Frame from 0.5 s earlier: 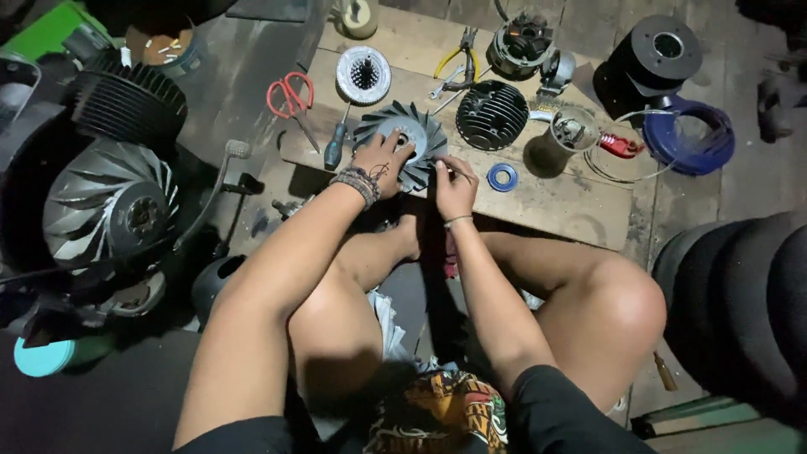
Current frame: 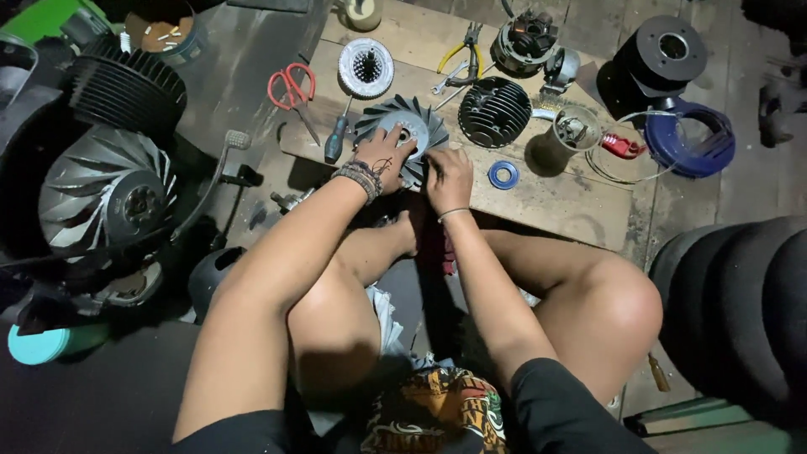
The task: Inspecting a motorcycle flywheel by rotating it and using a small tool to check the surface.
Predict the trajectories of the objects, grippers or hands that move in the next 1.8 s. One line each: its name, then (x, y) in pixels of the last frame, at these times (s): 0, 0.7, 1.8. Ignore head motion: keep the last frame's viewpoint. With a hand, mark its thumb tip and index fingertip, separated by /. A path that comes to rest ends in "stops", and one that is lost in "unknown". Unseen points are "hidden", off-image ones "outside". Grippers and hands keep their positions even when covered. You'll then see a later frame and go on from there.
right hand: (430, 163)/(424, 155) (443, 149)/(441, 149) (438, 147)/(438, 141)

